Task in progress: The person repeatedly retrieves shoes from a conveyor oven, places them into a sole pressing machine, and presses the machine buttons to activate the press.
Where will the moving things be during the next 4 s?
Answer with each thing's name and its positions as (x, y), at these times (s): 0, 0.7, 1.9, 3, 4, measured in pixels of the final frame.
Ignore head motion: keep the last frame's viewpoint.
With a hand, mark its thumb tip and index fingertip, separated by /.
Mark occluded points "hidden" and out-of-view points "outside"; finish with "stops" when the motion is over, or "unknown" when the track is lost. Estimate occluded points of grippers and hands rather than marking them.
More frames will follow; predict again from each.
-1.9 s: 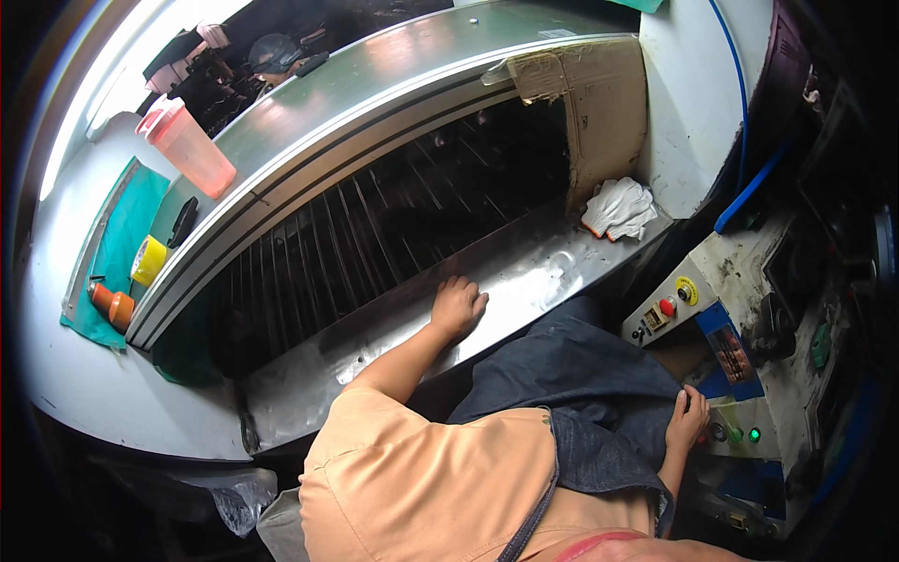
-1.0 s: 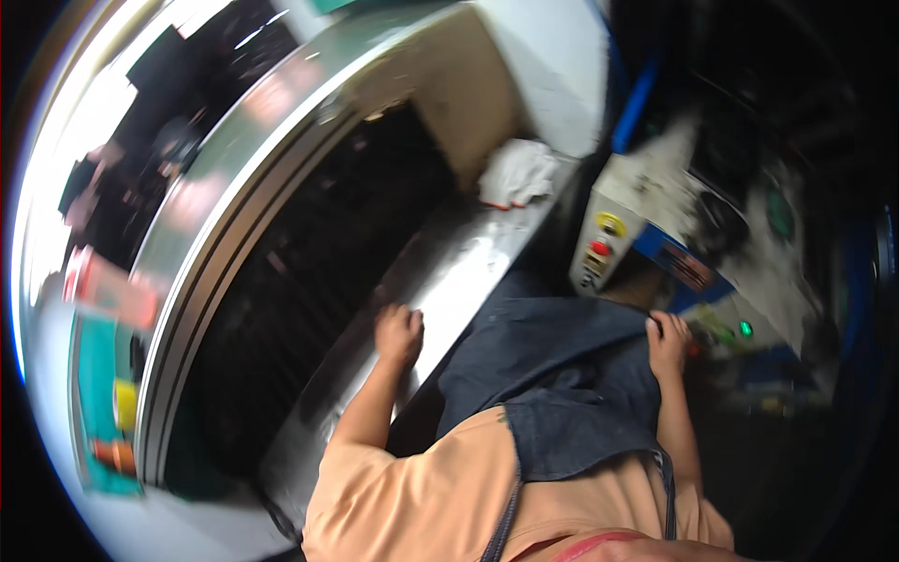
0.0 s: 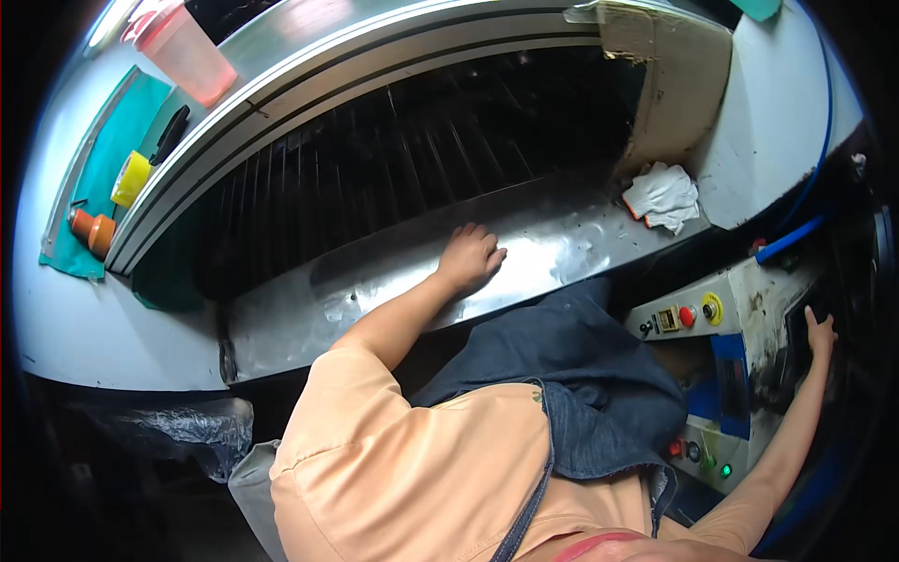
black shoe on green last: (812, 323) (801, 330) (263, 211) hidden hidden
black shoe on green last: hidden hidden hidden (500, 160) (844, 351)
left hand: (502, 252)/(489, 251) (613, 302)/(625, 274) (286, 201)/(250, 198) (463, 213)/(475, 161) (610, 272)/(617, 241)
right hand: (807, 310)/(831, 313) (810, 410)/(805, 369) (610, 311)/(614, 295) (664, 317)/(625, 292) (844, 387)/(849, 374)

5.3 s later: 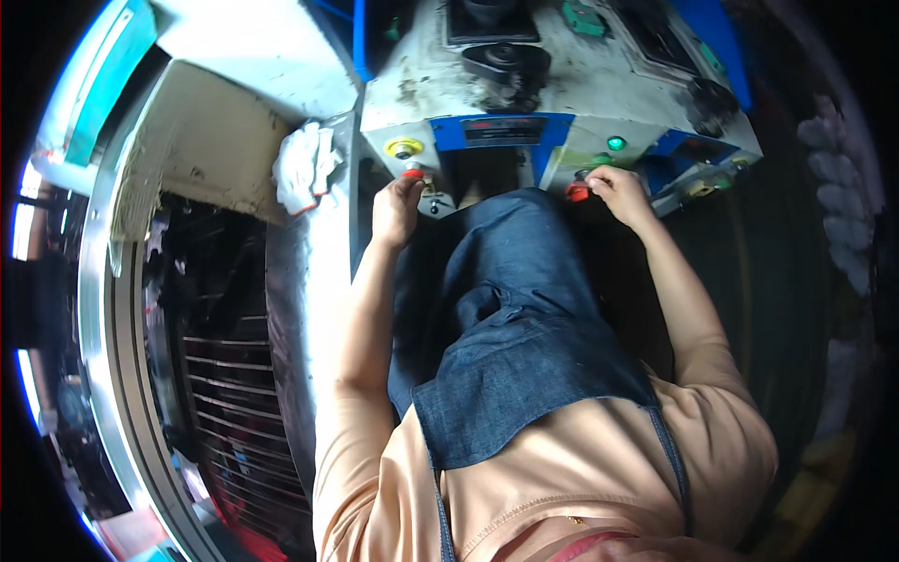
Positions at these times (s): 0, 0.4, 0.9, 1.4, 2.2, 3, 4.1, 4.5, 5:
left hand: (420, 185)/(416, 186) (425, 173)/(422, 173) (492, 523)/(493, 491) outside outside outside outside outside outside
right hand: (592, 181)/(591, 177) (586, 167)/(587, 165) (535, 219)/(537, 217) (515, 231)/(519, 228) (523, 228)/(527, 225) stops

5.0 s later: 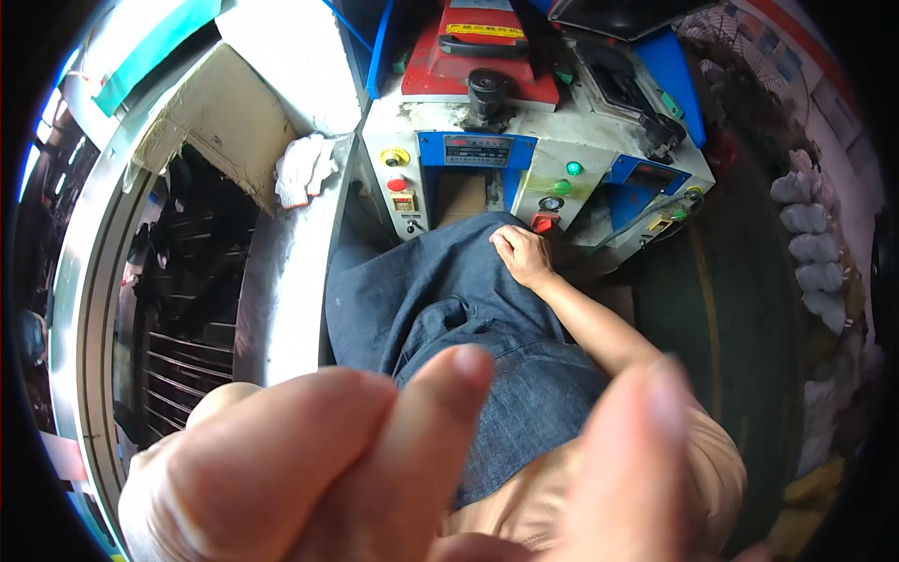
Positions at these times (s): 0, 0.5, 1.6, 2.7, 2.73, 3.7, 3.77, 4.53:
left hand: outside/(564, 514) outside outside/(596, 549) (373, 315)/(352, 339) (373, 312)/(352, 333) (266, 357)/(265, 367) stops

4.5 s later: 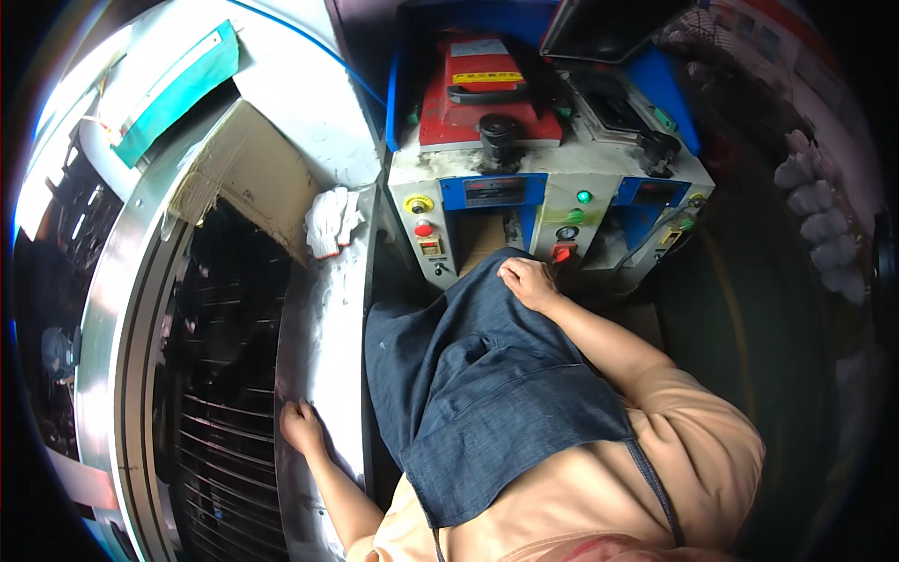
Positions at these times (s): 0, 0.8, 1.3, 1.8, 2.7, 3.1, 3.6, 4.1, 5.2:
black shoe on green last: hidden hidden hidden (504, 88) (482, 99) (455, 93) (393, 130) (246, 441) hidden
left hand: (301, 401)/(300, 414) outside unknown
right hand: (504, 271)/(505, 272) (507, 270)/(508, 270) (506, 269)/(508, 270) (506, 271)/(507, 272) (489, 86)/(510, 74) (484, 99)/(497, 76) (530, 148)/(503, 149) (398, 284)/(381, 288) (412, 317)/(410, 313)

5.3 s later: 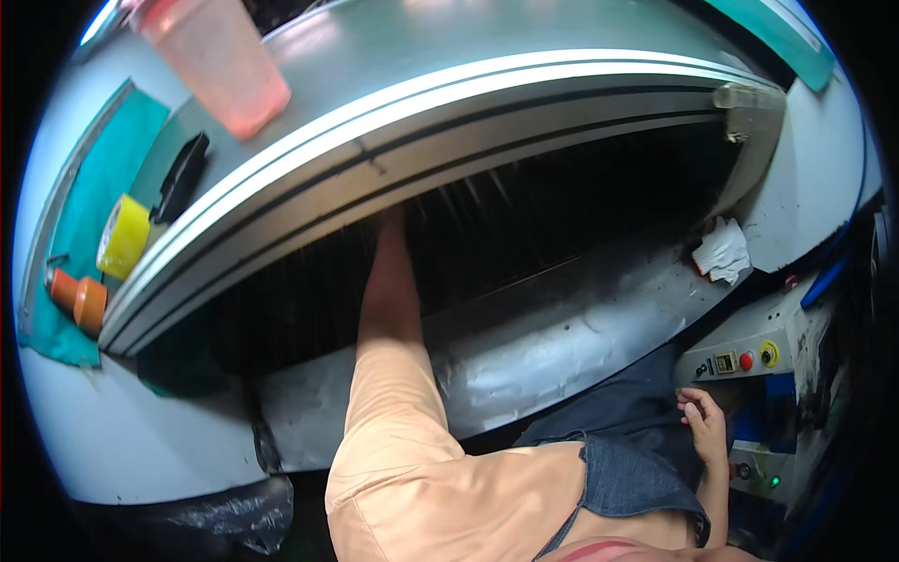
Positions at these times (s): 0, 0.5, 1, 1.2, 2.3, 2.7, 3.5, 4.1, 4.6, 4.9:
black shoe on green last: hidden (484, 216) (713, 426) (747, 429) (840, 335) (839, 343) (838, 337) hidden hidden hidden
left hand: (396, 174)/(371, 184) (490, 236)/(474, 211) (683, 445)/(760, 457) (734, 419)/(799, 427) (664, 321)/(669, 303) (659, 324)/(664, 306) (732, 352)/(723, 353) (710, 338)/(695, 337) (641, 305)/(628, 303) (635, 309)/(624, 304)
right hand: (688, 403)/(685, 391) (715, 390)/(692, 367) (763, 452)/(729, 417) (762, 484)/(758, 443) (828, 340)/(846, 328) (822, 346)/(845, 332) (746, 467)/(745, 465) (735, 466)/(733, 463) (721, 432)/(725, 422) (721, 429)/(726, 417)

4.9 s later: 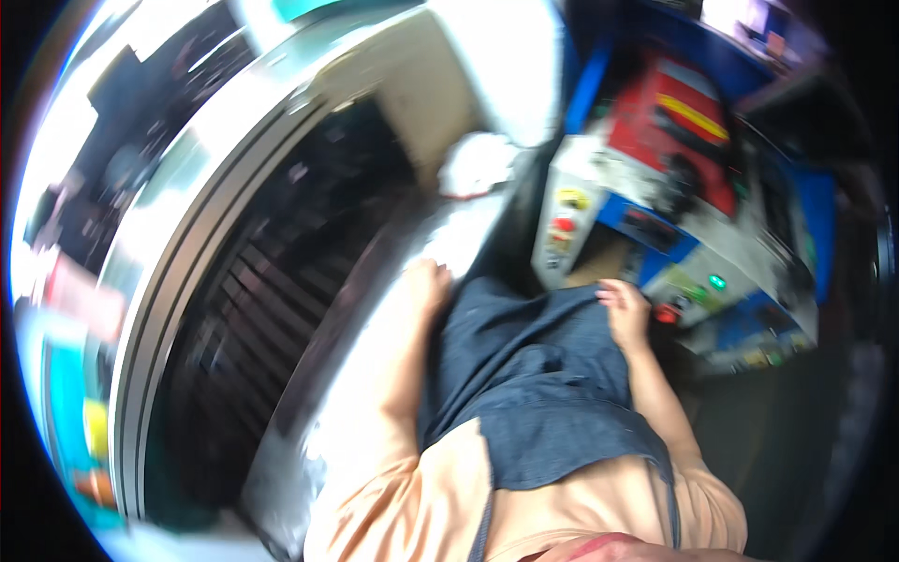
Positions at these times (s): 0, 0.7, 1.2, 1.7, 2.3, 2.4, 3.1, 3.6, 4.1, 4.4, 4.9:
left hand: (443, 270)/(434, 274) (453, 263)/(445, 269) (452, 268)/(444, 275) (444, 264)/(434, 272) (446, 263)/(435, 271) (447, 262)/(435, 271) (589, 326)/(591, 316) (585, 322)/(595, 316) (583, 322)/(589, 317) (576, 320)/(584, 317) (578, 328)/(588, 324)
right hand: (611, 295)/(604, 283) (624, 293)/(616, 279) (624, 296)/(619, 282) (646, 293)/(645, 250) (646, 304)/(643, 260) (646, 305)/(643, 262) (630, 325)/(636, 269) (618, 332)/(623, 279) (611, 331)/(606, 283) stops

